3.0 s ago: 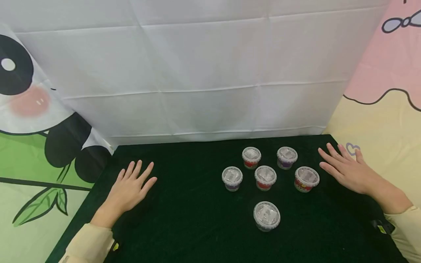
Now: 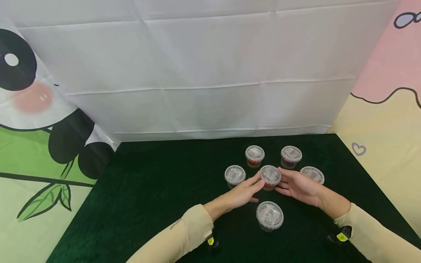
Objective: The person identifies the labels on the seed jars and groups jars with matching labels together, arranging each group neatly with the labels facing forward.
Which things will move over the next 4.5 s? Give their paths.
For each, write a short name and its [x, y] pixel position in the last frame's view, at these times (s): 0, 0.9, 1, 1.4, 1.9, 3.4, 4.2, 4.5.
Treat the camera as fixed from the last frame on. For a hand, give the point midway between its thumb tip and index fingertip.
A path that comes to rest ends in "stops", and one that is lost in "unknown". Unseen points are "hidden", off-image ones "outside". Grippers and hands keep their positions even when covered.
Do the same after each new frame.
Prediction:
seed jar with red label: [270, 178] [261, 164] [259, 163] [250, 157] [232, 150] [224, 154] stops
left hand: [257, 174] [251, 161] [249, 159] [238, 151] [220, 144] [213, 149] stops
right hand: [270, 168] [265, 157] [264, 155] [255, 148] [236, 141] [228, 146] stops

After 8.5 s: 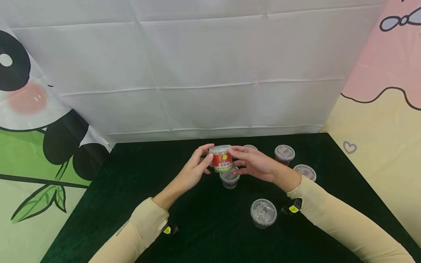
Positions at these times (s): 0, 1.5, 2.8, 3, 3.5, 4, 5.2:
seed jar with red label: [221, 158] [194, 150] [174, 151] stops
left hand: [207, 150] [181, 140] [162, 145] [163, 145] [163, 146] [164, 146] [166, 140]
right hand: [223, 150] [194, 144] [176, 147] [175, 147] [175, 149] [176, 150] [183, 148]

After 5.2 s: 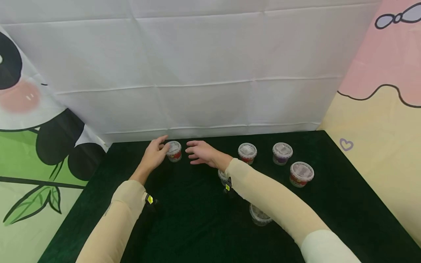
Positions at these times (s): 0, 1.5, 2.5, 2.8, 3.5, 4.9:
seed jar with purple label: [223, 178] [229, 174] [229, 174] [228, 174] [229, 174] [229, 162]
left hand: [164, 139] [216, 173] [218, 171] [218, 171] [219, 170] [217, 156]
right hand: [181, 147] [226, 169] [226, 169] [226, 169] [227, 170] [227, 157]

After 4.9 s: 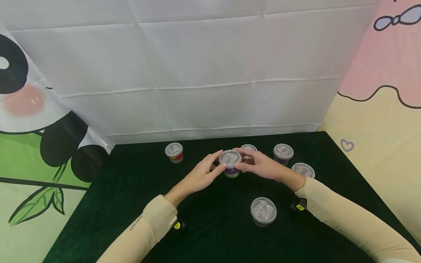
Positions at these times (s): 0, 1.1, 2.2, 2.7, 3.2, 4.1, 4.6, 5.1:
left hand: [218, 158] [215, 149] [214, 152] stops

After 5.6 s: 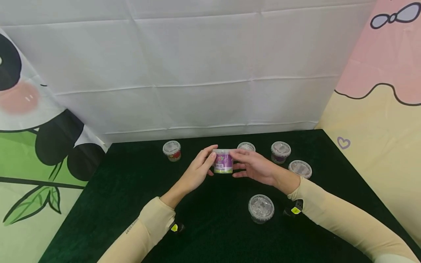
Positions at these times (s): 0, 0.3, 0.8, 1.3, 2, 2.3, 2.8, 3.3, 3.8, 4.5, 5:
seed jar with purple label: [224, 161] [223, 161] [224, 163] [222, 162] [221, 162] [222, 162] [218, 163] [197, 164] [179, 170] [168, 175] [164, 184]
left hand: [210, 149] [211, 150] [213, 152] [209, 150] [208, 151] [208, 152] [203, 153] [185, 154] [164, 162] [153, 170] [149, 179]
right hand: [224, 153] [223, 153] [221, 155] [223, 153] [223, 153] [223, 153] [218, 154] [199, 156] [180, 161] [166, 169] [162, 179]

